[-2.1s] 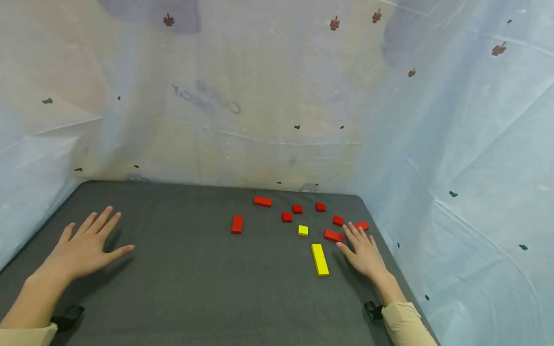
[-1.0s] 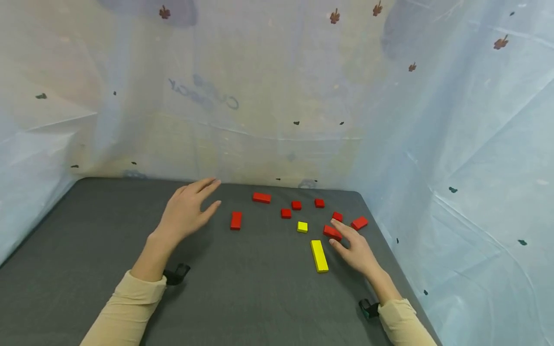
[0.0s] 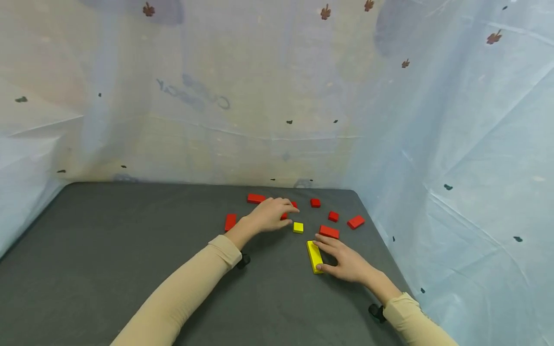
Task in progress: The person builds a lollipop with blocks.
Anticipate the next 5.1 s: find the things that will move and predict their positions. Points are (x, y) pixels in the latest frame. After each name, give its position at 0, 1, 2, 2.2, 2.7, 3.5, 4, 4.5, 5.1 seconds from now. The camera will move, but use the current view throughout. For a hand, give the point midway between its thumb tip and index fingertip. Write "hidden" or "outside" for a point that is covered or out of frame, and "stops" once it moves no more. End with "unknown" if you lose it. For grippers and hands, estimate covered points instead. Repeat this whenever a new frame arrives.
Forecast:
long yellow block: (315, 257) (316, 257) (299, 245) (289, 245) (257, 253) (225, 282) (223, 289) stops
small yellow square block: (298, 228) (299, 228) (289, 220) (280, 217) (255, 220) (229, 241) (225, 249) (225, 255) (226, 259)
left hand: (291, 219) (295, 231) (284, 224) (274, 222) (249, 225) (223, 244) (220, 252) (220, 258) (221, 261)
right hand: (312, 257) (312, 262) (295, 253) (284, 251) (251, 260) (217, 290) (214, 298) stops

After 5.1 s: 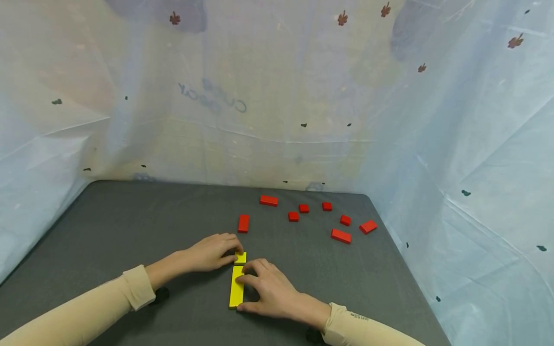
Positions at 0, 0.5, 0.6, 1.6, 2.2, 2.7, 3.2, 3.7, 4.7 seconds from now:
red rectangular block: (341, 235) (341, 235) (341, 235) (341, 235) (341, 235) (341, 235) (342, 235) (342, 235) (296, 226)
left hand: (235, 260) (234, 262) (234, 262) (236, 264) (238, 288) stops
right hand: (232, 297) (232, 297) (232, 297) (245, 273) (309, 236) (338, 235) (342, 236) (341, 236) (296, 227)

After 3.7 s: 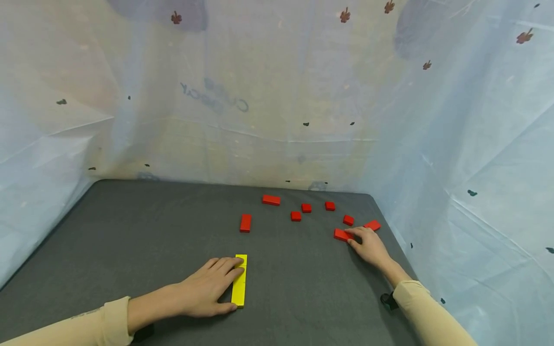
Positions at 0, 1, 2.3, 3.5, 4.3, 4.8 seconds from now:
red rectangular block: (344, 235) (297, 225) (242, 249) stops
right hand: (343, 236) (298, 227) (241, 249) (241, 250) (243, 245) (262, 220)

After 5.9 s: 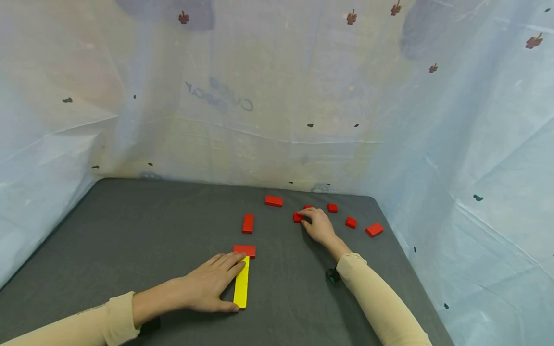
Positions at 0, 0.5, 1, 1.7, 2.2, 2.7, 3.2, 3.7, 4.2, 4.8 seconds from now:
small red square block: (298, 218) (296, 218) (269, 219) (241, 236) (239, 240) stops
right hand: (296, 218) (293, 218) (267, 220) (238, 237) (236, 241) (236, 242) (238, 239) (271, 208) (302, 197) (306, 209)

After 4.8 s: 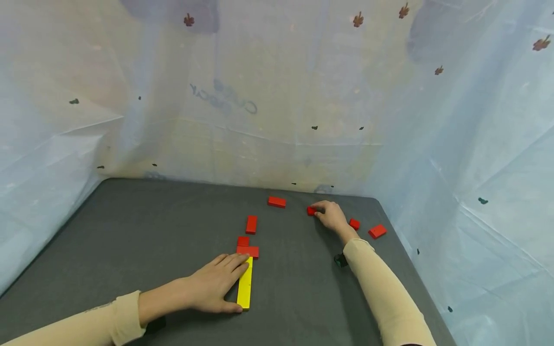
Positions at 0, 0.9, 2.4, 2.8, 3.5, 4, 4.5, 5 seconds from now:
small red square block: (312, 210) (302, 206) (256, 241) stops
right hand: (310, 210) (300, 208) (253, 241) (252, 243) (251, 244) (250, 243) (252, 227) (250, 221)

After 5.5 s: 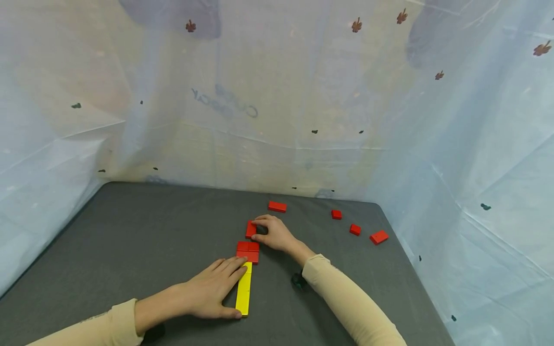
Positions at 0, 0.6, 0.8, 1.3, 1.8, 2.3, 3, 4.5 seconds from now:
red rectangular block: (251, 230) (245, 229) (240, 230) (232, 235) (232, 240) stops
right hand: (248, 230) (242, 229) (237, 230) (229, 235) (228, 239) (229, 234) (229, 236) (307, 218)

